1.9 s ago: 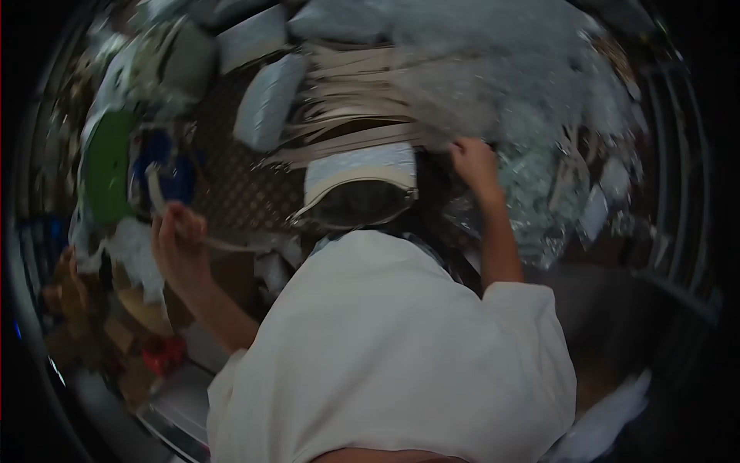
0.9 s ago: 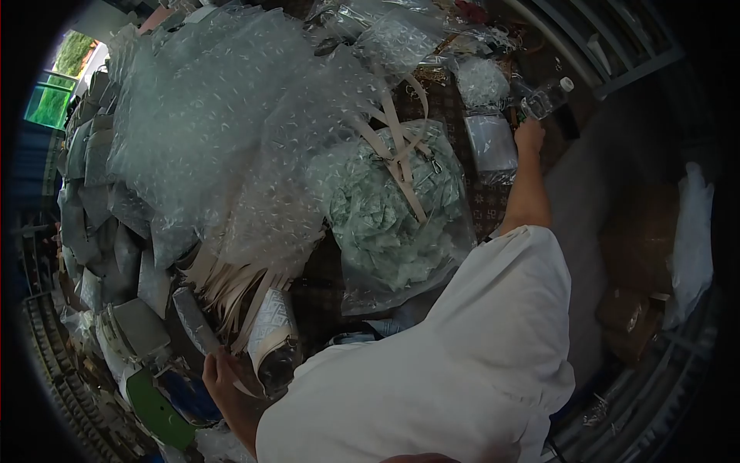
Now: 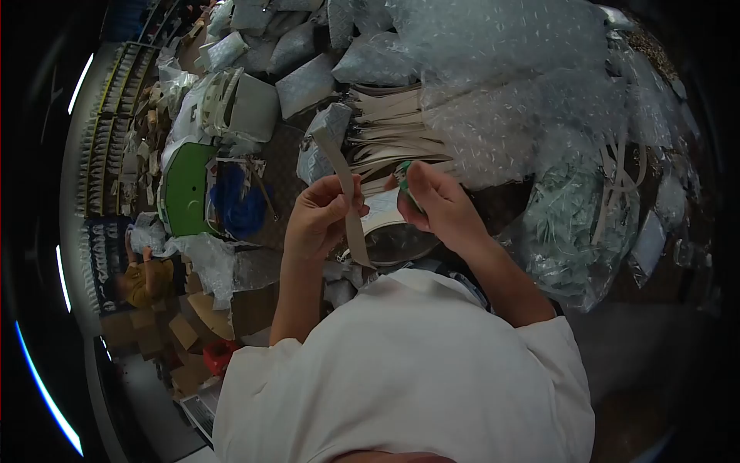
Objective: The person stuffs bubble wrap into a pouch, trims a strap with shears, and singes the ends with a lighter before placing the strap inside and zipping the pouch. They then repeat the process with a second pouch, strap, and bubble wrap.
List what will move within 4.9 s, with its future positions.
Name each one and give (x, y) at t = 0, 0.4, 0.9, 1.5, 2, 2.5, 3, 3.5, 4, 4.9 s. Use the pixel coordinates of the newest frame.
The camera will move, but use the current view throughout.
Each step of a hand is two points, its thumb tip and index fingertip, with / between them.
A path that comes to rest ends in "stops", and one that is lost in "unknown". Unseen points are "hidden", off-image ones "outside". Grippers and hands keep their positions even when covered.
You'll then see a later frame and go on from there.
beige strap with metal clasps: (348, 197) (354, 204) (360, 203) (362, 225) (380, 215) (380, 214) (378, 209) (381, 206) (340, 216) (336, 222)
green lighter: (405, 181) (383, 191) (381, 192) (639, 241) hidden hidden hidden hidden hidden hidden
green lighter: hidden hidden hidden hidden hidden hidden hidden hidden (549, 111) (358, 264)
pile of bubble wrap sheets: (509, 87) (509, 87) (509, 87) (509, 87) (532, 140) (518, 115) (526, 120) (522, 88) (468, 109) (468, 109)
left hand: (342, 198)/(351, 177) (349, 205)/(350, 185) (357, 203)/(355, 182) (367, 204)/(368, 197) (383, 229)/(386, 211) (384, 229)/(385, 213) (382, 221)/(386, 205) (383, 221)/(384, 205) (333, 210)/(355, 190) (330, 237)/(353, 216)
right hand: (410, 169)/(393, 194) (378, 164)/(376, 204) (377, 160)/(374, 204) (634, 237)/(637, 238) (519, 194)/(514, 185) (507, 137)/(506, 134) (542, 108)/(539, 99) (552, 125)/(546, 119) (557, 113)/(549, 93) (364, 266)/(365, 250)

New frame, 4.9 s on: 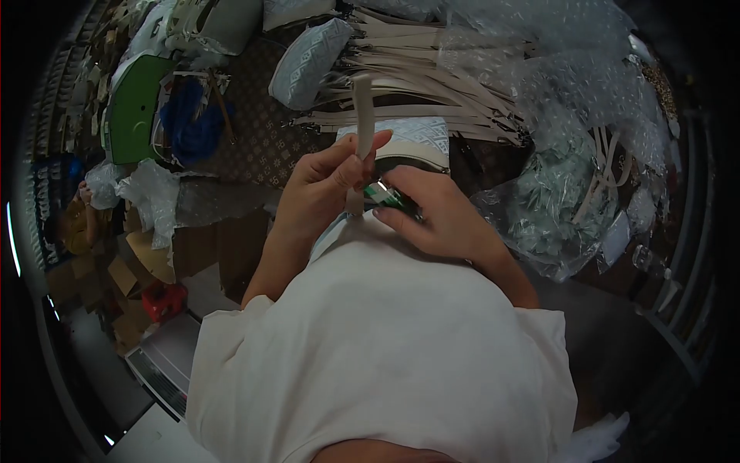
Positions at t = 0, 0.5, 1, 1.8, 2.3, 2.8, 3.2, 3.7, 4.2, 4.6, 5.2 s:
beige strap with metal clasps: (363, 141) (346, 150) (353, 154) (347, 153) (344, 161) (286, 162) (353, 180) (286, 137) (327, 167) (334, 155) (316, 142)
pale blue quilted pouch with cream trim: (407, 148) (407, 148) (407, 148) (407, 148) (407, 148) (407, 148) (407, 148) (407, 148) (407, 148) (407, 148) (383, 156)
green lighter: (391, 198) (404, 167) (387, 159) (376, 142) (447, 156) (488, 167) stops
left hand: (357, 158)/(381, 138) (341, 171)/(358, 143) (355, 175)/(354, 141) (349, 170)/(343, 128) (328, 162)/(356, 148) (218, 137)/(230, 124) (321, 204)/(352, 190) (171, 148)/(181, 120) (281, 173)/(324, 191) (279, 146)/(299, 145) (276, 158)/(306, 165)
right hand: (389, 201)/(391, 182) (409, 161)/(396, 164) (387, 132)/(383, 182) (387, 119)/(373, 169) (499, 153)/(510, 146) (343, 186)/(336, 189) (359, 199)/(346, 171) (407, 173)/(403, 170) (391, 160)/(385, 172) (383, 162)/(372, 155) (404, 159)/(396, 136)

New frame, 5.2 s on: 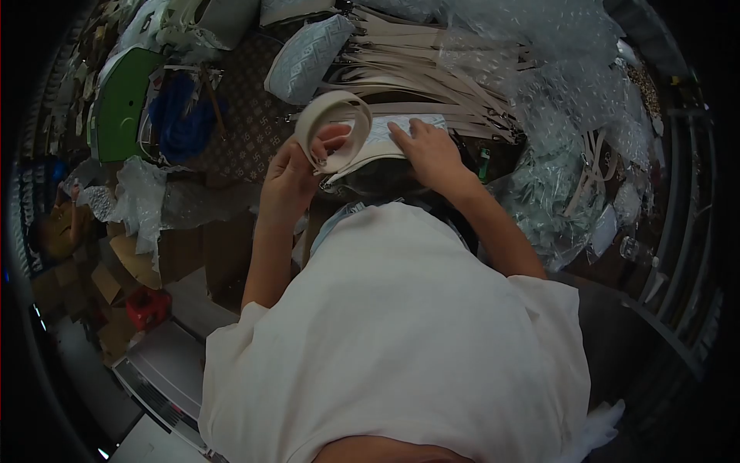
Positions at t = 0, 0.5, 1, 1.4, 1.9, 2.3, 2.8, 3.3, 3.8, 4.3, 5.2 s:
beige strap with metal clasps: (334, 130) (385, 179) hidden hidden hidden hidden hidden hidden hidden hidden hidden
pale blue quilted pouch with cream trim: (387, 150) (385, 163) (389, 168) (386, 165) (387, 167) (359, 186) (334, 206) (338, 181) (343, 177) (270, 169) hidden
pale blue quilted pouch with cream trim: (308, 59) (308, 59) (308, 59) (308, 59) (308, 59) (308, 59) (308, 59) (308, 59) (308, 59) (308, 59) (297, 91)
left hand: (292, 144)/(322, 153) (384, 184)/(385, 180) (383, 177)/(382, 176) (373, 180)/(375, 177) (368, 170)/(370, 168) (309, 169)/(313, 165) (307, 197)/(310, 196) (289, 213)/(288, 220) (326, 136)/(351, 135) (245, 165)/(267, 143) (246, 152)/(261, 146)
right hand: (409, 153)/(401, 130) (412, 157)/(410, 154) (409, 156)/(406, 152) (411, 156)/(407, 153) (415, 155)/(409, 153) (330, 169)/(326, 147) (310, 188)/(311, 182) (386, 154)/(393, 154) (375, 121)/(373, 109) (232, 194)/(212, 156) (308, 108)/(331, 94)

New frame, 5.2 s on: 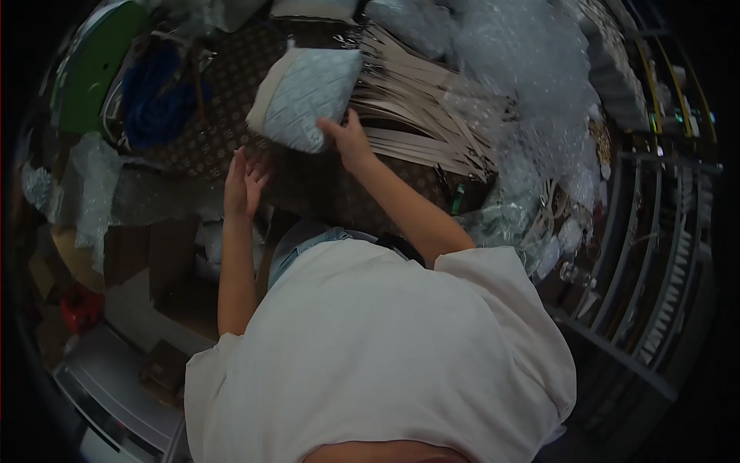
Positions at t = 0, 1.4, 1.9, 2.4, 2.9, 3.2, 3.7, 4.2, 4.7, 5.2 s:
pale blue quilted pouch with cream trim: (305, 98) (393, 189) (398, 189) (405, 195) (399, 203) stops
bubble wrap sheet: hidden (517, 170) (501, 130) (513, 147) (421, 107) (405, 113) (414, 107) (416, 81) (381, 103) (377, 119)
left hand: (241, 154)/(255, 149) (359, 214)/(378, 166) (360, 215)/(380, 166) (360, 218)/(384, 189) (381, 167)/(369, 114) (388, 147)/(380, 88) (380, 128)/(378, 106) (395, 125)/(408, 92) (309, 84)/(302, 74) (324, 117)/(318, 101)
right hand: (320, 121)/(336, 109) (531, 199)/(535, 194) (471, 123)/(489, 102) (503, 172)/(505, 157) (440, 105)/(415, 91) (430, 86)/(397, 76) (410, 103)/(374, 104) (386, 155)/(374, 141) (473, 128)/(495, 76) (439, 118)/(442, 102)

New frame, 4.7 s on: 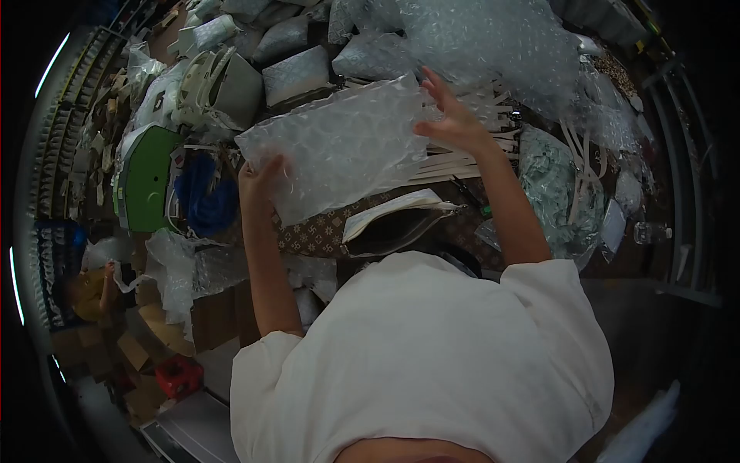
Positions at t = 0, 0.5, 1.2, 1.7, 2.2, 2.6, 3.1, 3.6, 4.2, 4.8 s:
pale blue quilted pouch with cream trim: (395, 222) (395, 222) (395, 205) (400, 207) (385, 216) (384, 215) (393, 222) (390, 228) stops
bubble wrap sheet: (338, 148) (346, 161) (387, 238) (382, 227) (386, 214) (388, 217) (394, 234) stops
beige strap with metal clasps: hidden hidden hidden hidden hidden hidden hidden (399, 182) (404, 180) (413, 164)
left hand: (280, 158)/(276, 153) (298, 177)/(295, 167) (363, 247)/(367, 232) (365, 249)/(362, 232) (371, 245)/(371, 237) (370, 237)/(374, 229) (379, 258)/(381, 251) (368, 211)/(372, 189) (375, 194)/(379, 178) (353, 207)/(354, 216)
right hand: (410, 130)/(423, 72) (392, 136)/(396, 120) (419, 237)/(413, 232) (423, 241)/(408, 226) (416, 218)/(414, 216) (406, 212)/(405, 212) (390, 170)/(390, 168) (436, 146)/(434, 145) (435, 163)/(435, 159) (493, 132)/(486, 126)

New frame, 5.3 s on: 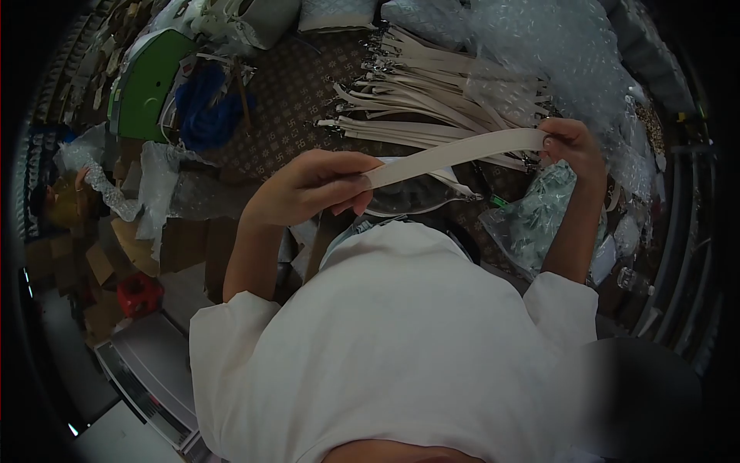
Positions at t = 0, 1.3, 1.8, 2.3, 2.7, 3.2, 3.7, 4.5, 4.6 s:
beige strap with metal clasps: (451, 153) (393, 135) (401, 148) (399, 150) (403, 150) (408, 153) (411, 150) stops
black thread shears: (482, 179) (480, 169) (514, 125) (446, 182) (438, 183) (437, 187) (440, 177) stops
left hand: (364, 184)/(389, 170) (382, 159)/(404, 181) (403, 185)/(426, 195) (401, 186)/(424, 199) (404, 190)/(428, 199) (408, 190)/(431, 200) (410, 190)/(432, 188) stops
right hand: (544, 142)/(535, 136) (476, 172)/(488, 167) (511, 139)/(504, 140) (452, 196)/(455, 160) (444, 197)/(444, 164) (443, 200)/(448, 172) (448, 193)/(453, 162) (448, 195)/(455, 169) (446, 192)/(452, 169)

